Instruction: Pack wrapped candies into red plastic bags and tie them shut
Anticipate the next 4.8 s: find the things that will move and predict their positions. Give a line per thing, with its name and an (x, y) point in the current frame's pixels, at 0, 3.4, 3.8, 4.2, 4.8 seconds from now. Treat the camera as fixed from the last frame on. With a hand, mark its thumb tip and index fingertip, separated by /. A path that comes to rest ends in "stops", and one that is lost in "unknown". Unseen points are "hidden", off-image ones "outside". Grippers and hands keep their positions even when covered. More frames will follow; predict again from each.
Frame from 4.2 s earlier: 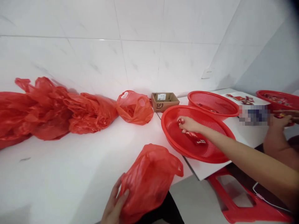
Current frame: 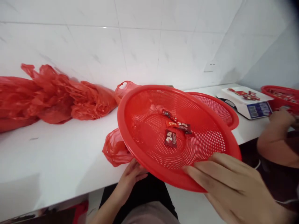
red plastic bag: (117, 148) (98, 132) (101, 148) (103, 143) (110, 152)
red plastic colander basket: (178, 136) (178, 122) stops
left hand: (143, 163)/(144, 157) (80, 115)/(85, 112) (101, 115)/(102, 128) (103, 137)/(108, 141) (80, 154)/(85, 159)
right hand: (207, 177)/(190, 174) (60, 100)/(60, 92) (108, 117)/(103, 113) (109, 117)/(104, 116) (130, 126)/(131, 133)

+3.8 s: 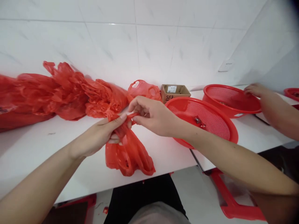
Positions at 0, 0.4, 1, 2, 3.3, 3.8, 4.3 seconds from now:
red plastic bag: (127, 149) (128, 144) (128, 152) (135, 143) (130, 152) (128, 154) (126, 152)
left hand: (126, 115)/(127, 128) (126, 138)/(131, 142) (99, 152)/(103, 157) (117, 135)/(119, 139) (109, 148)/(111, 156) (96, 152)/(98, 161) (126, 145)/(125, 147)
right hand: (135, 118)/(130, 114) (134, 117)/(127, 116) (147, 127)/(147, 134) (152, 134)/(150, 132) (146, 139)/(150, 140) (150, 134)/(156, 140) (154, 133)/(156, 131)

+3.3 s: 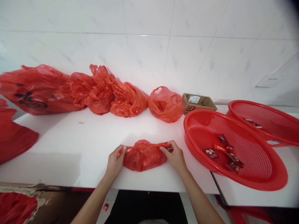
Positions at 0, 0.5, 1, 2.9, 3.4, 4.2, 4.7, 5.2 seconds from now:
red plastic bag: (144, 156) (141, 158) (141, 155) (86, 120) stops
red plastic bag: hidden hidden hidden hidden (166, 97) (157, 136) (148, 147) (153, 158)
left hand: (127, 147)/(127, 156) (115, 148)/(115, 157) (143, 148)/(141, 149) (161, 120)/(163, 109) (161, 116)/(163, 115) (152, 142)/(146, 131) (118, 160)/(119, 159) (136, 164)/(137, 155)
right hand: (162, 147)/(166, 148) (167, 143)/(173, 150) (171, 142)/(173, 140) unknown

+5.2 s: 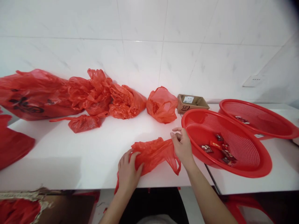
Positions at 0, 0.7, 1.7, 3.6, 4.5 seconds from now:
red plastic bag: (152, 156) (141, 156) (151, 163) (161, 165) (160, 165)
dark red wrapped candy: (219, 138) (219, 138) (219, 138) (212, 139) (156, 161)
small bunch of dark wrapped candies: (228, 157) (228, 157) (228, 157) (228, 157) (214, 139)
left hand: (137, 163)/(137, 154) (131, 153)/(132, 147) (126, 157)/(126, 144) (143, 158)/(136, 144) (144, 162)/(135, 144)
right hand: (172, 133)/(173, 133) (158, 154)/(153, 150) unknown

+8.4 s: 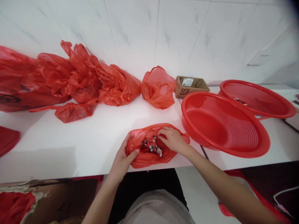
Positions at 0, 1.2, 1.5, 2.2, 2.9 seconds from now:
red plastic bag: (154, 147) (152, 147) (154, 147) (153, 148) (148, 151)
left hand: (139, 147)/(131, 132) (139, 146)/(130, 133) (139, 147)/(130, 133) (138, 148)/(128, 132) (125, 164)/(120, 154)
right hand: (159, 137)/(156, 137) (161, 139)/(159, 131) (162, 140)/(163, 134) (159, 143)/(156, 133) (182, 142)/(178, 142)

